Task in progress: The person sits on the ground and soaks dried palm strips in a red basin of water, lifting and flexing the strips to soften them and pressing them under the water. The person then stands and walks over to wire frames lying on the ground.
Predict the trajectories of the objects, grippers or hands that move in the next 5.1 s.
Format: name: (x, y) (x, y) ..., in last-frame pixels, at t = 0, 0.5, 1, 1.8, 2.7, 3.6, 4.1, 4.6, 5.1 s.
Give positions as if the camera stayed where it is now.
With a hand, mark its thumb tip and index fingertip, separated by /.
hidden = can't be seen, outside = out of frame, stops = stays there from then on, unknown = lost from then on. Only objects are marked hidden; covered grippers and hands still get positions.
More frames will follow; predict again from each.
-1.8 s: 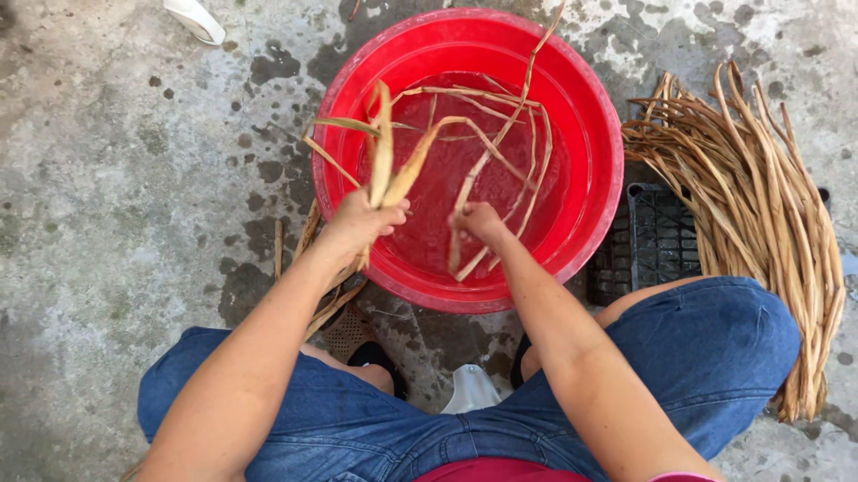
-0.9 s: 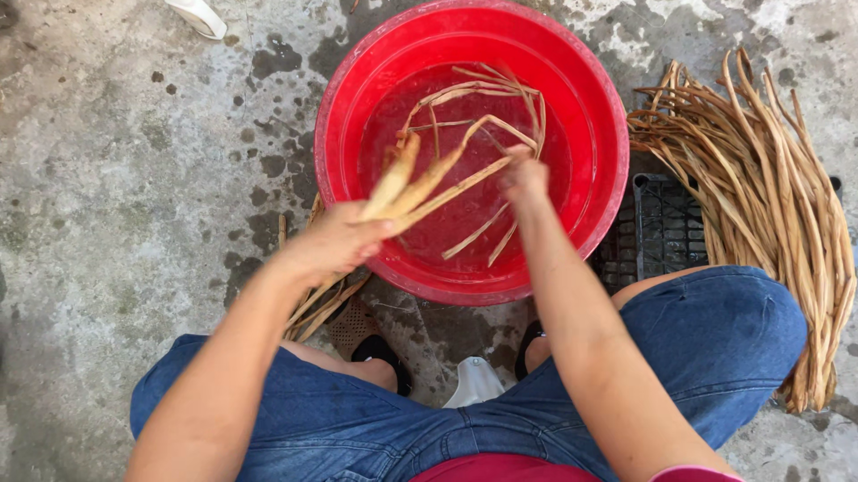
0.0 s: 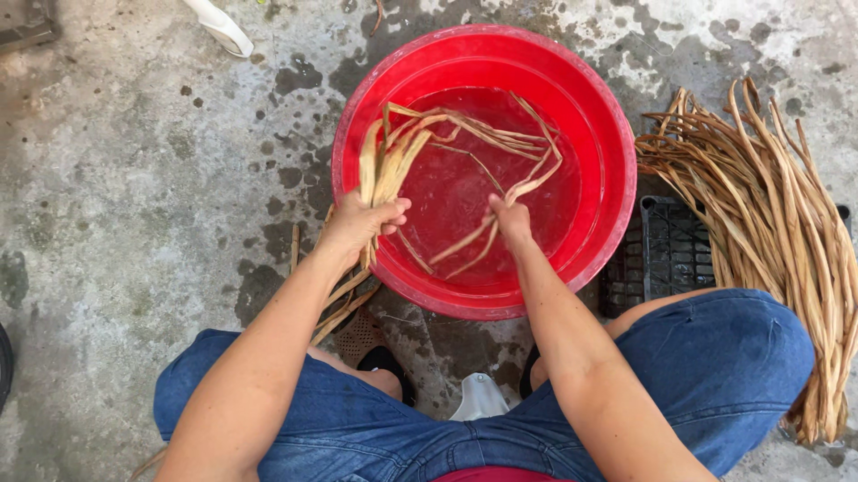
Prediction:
bunch of dried palm strips: (409, 141) (439, 168) (434, 169) (440, 177) (433, 191) (456, 194) (524, 179) (476, 118) (478, 130)
left hand: (401, 206)/(401, 197) (427, 213)/(426, 194) (419, 206)/(422, 201) (423, 219)/(432, 219) (405, 233)/(406, 234) (451, 277)/(429, 297) (448, 292)/(447, 292) (459, 228)/(449, 228) (495, 244)/(504, 231)
right hand: (487, 189)/(483, 204) (484, 133)/(470, 154) (444, 166)/(438, 175) (451, 167)/(444, 178) (538, 152)/(531, 166) (441, 186)/(433, 189) outside/(598, 13) (470, 216)/(471, 223) (463, 199)/(463, 209)

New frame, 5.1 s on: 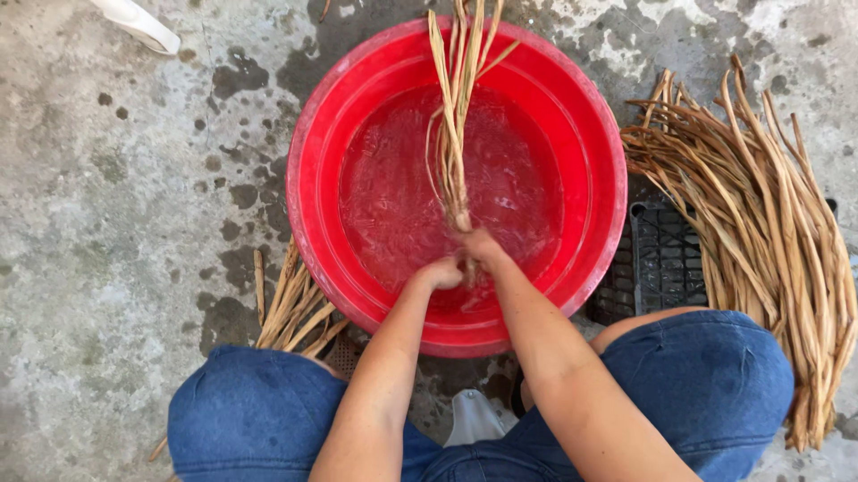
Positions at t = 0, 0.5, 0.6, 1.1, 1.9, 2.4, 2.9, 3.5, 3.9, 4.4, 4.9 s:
bunch of dried palm strips: (453, 147) (451, 169) (447, 176) (482, 253) (787, 316) hidden hidden hidden hidden hidden hidden
bunch of dried palm strips: hidden hidden hidden hidden hidden hidden hidden (266, 360) (277, 354) (244, 354) (119, 416)
left hand: (480, 273)/(488, 256) (483, 226)/(466, 222) (472, 237)/(457, 232) (433, 203)/(430, 203) (578, 249)/(575, 211) (236, 214)/(238, 184) (193, 340)/(180, 325) (290, 375)/(275, 357) (289, 376)/(277, 358) (246, 372)/(243, 362) (146, 439)/(132, 428)
right hand: (442, 227)/(442, 235) (437, 265)/(424, 253) (447, 284)/(432, 274) (584, 286)/(584, 278) (805, 409)/(816, 409) (772, 385)/outside (698, 247)/(728, 182) (574, 265)/(570, 212) (582, 259)/(577, 215) (590, 260)/(585, 216) (586, 286)/(574, 224)

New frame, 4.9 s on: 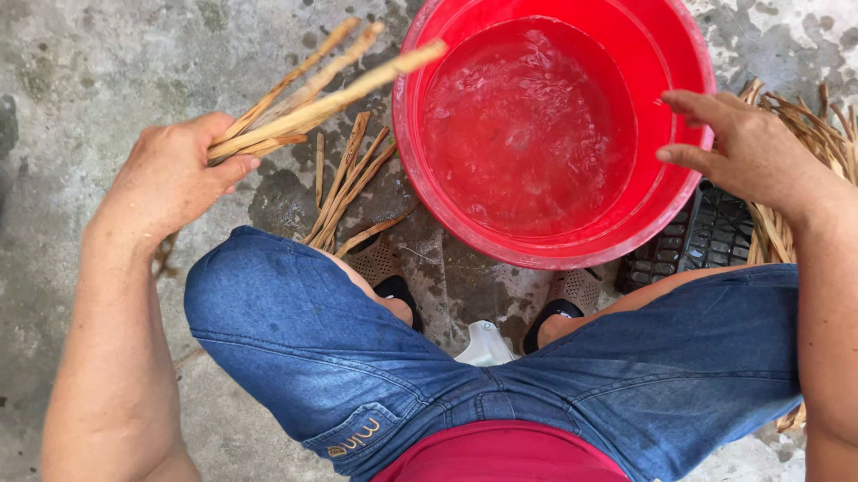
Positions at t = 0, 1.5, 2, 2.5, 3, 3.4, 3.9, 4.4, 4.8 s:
bunch of dried palm strips: (235, 141) (542, 111) (540, 109) (534, 104) (531, 102) (532, 102) (530, 104) (517, 81) outside
left hand: (253, 165)/(244, 153) (551, 120)/(558, 105) (550, 117)/(555, 98) (540, 117)/(548, 98) (537, 117)/(545, 96) (533, 116)/(541, 95) (519, 111)/(537, 91) (503, 73)/(507, 69) outside
right hand: (665, 155)/(671, 97) (570, 151)/(584, 131) (571, 150)/(586, 132) (571, 146)/(590, 132) (572, 143)/(590, 131) (575, 142)/(592, 130) (576, 142)/(590, 129) (576, 133)/(589, 120) (594, 68)/(589, 65)

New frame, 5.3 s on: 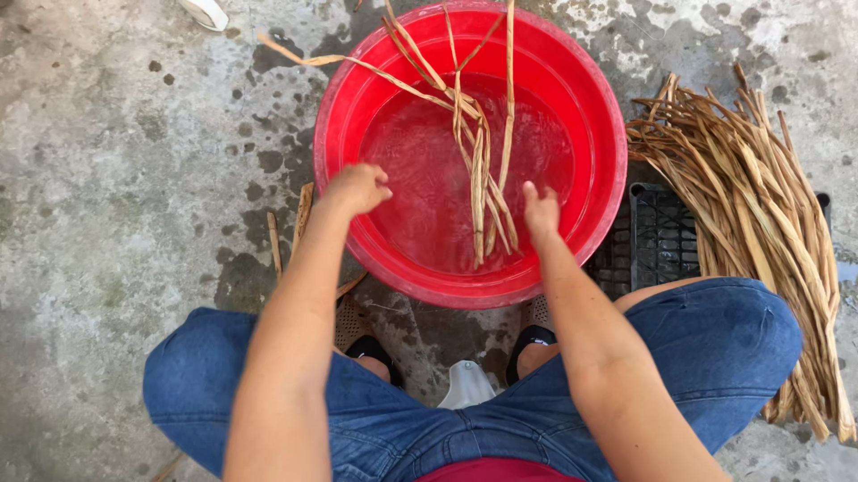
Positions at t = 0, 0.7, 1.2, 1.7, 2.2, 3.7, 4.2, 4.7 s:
bunch of dried palm strips: (466, 120) (472, 116) (466, 125) (488, 164) (485, 153) (487, 153) (471, 168) (437, 136)
left hand: (397, 193)/(391, 177) (448, 193)/(439, 197) (446, 190)/(454, 210) (460, 267)/(473, 263) (464, 265)/(470, 277) (414, 216)/(422, 207) (445, 240)/(450, 262) (337, 195)/(348, 181)
right hand: (521, 174)/(537, 176) (474, 192)/(474, 187) (449, 177)/(443, 195) (492, 160)/(468, 181) (472, 167)/(468, 188) (460, 194)/(463, 200) (461, 175)/(455, 187) (492, 183)/(503, 195)

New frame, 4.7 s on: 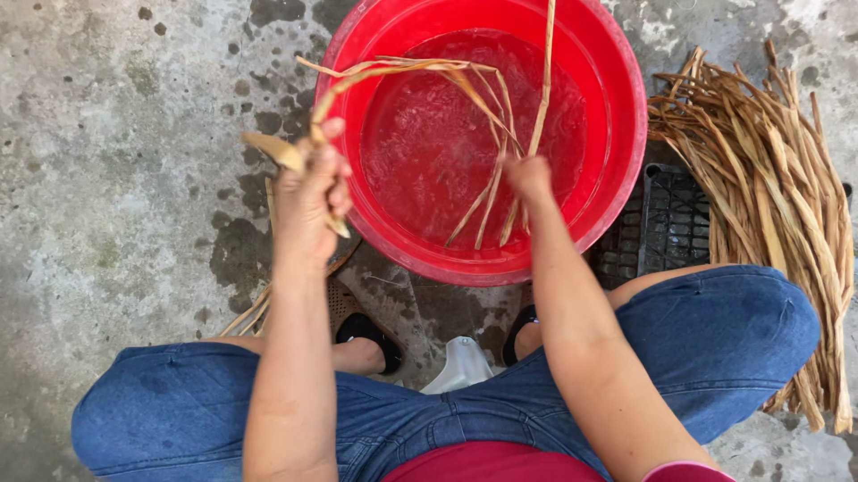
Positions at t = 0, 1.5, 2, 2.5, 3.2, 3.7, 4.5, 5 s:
bunch of dried palm strips: (442, 87) (362, 113) (387, 115) (393, 129) (409, 148) (432, 161) (389, 147) (411, 142)
left hand: (331, 150)/(344, 136) (236, 149)/(243, 128) (382, 158)/(394, 155) (395, 159)/(397, 160) (425, 197)/(430, 209) (446, 221)/(456, 231) (419, 180)/(420, 175) (431, 172)/(442, 182)
right hand: (498, 151)/(509, 166) (531, 137)/(514, 139) (505, 137)/(511, 130) (403, 179)/(403, 178) (413, 184)/(413, 208) (458, 162)/(451, 175) (470, 173)/(468, 179) (421, 159)/(416, 160)

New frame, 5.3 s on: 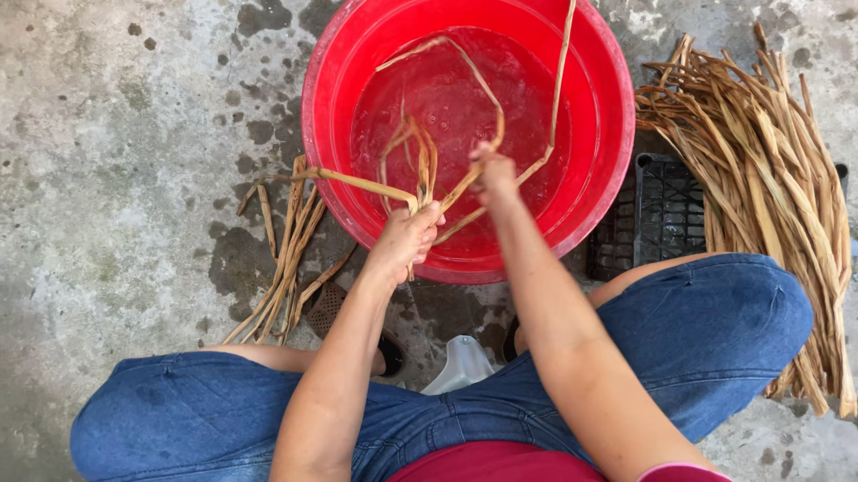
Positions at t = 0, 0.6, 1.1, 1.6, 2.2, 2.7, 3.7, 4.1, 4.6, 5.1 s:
bunch of dried palm strips: (422, 154) (315, 123) (385, 135) (406, 137) (402, 143) (404, 154) (412, 147) (409, 140) (402, 132) (430, 113)
left hand: (437, 202)/(441, 221) (274, 161)/(296, 167) (412, 181)/(414, 177) (421, 186)/(420, 182) (417, 182)/(425, 185) (403, 201)/(399, 218) (429, 189)/(430, 201) (422, 180)/(429, 198) (414, 143)/(448, 170) (420, 142)/(424, 152)
right hand: (480, 140)/(467, 150) (597, 92)/(557, 106) (468, 231)/(480, 236) (428, 245)/(426, 248) (450, 152)/(445, 177) (525, 131)/(514, 147) (424, 149)/(422, 165) (434, 149)/(432, 172) (408, 186)/(406, 186) (421, 155)/(420, 148)

